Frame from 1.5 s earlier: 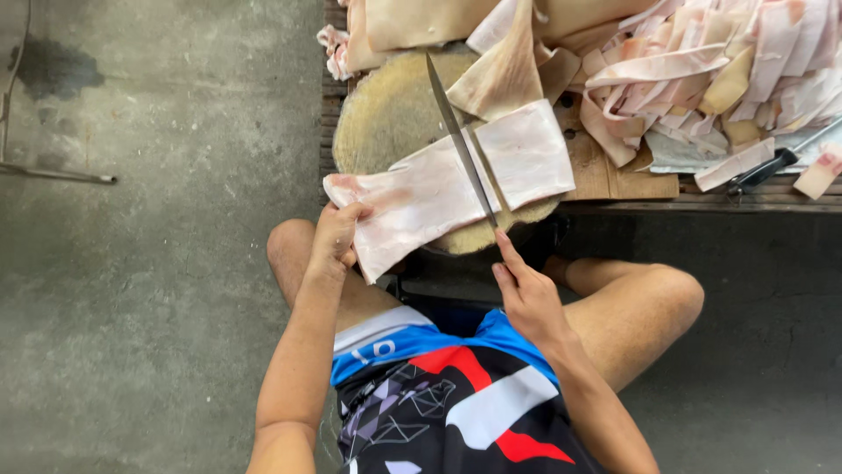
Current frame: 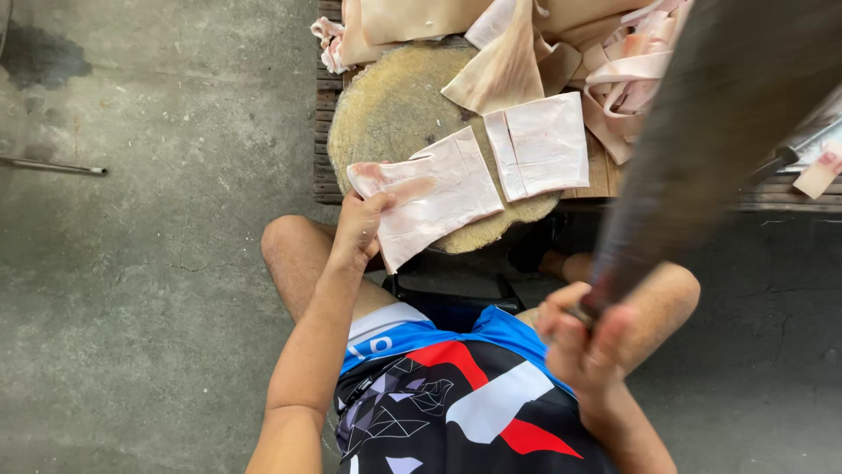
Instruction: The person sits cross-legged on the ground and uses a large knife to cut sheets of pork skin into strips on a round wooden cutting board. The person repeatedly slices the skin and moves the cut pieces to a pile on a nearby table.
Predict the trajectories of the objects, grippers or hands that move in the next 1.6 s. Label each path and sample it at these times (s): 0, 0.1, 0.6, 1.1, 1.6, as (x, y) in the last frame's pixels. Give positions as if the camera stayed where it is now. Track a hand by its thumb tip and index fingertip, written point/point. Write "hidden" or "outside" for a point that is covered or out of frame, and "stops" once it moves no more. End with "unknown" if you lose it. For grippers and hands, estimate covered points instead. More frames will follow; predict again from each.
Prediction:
large knife: (697, 145) (493, 159) (478, 152) (501, 137) (477, 165)
pork skin sheet with reddish patch: (428, 196) (429, 201) (429, 204) (428, 200) (415, 209)
left hand: (393, 197)/(391, 171) (393, 201)/(392, 175) (402, 198)/(404, 184) stops
right hand: (555, 311)/(589, 288) (505, 280)/(515, 249) (502, 281)/(511, 242) (511, 300)/(530, 269) (505, 274)/(511, 238)

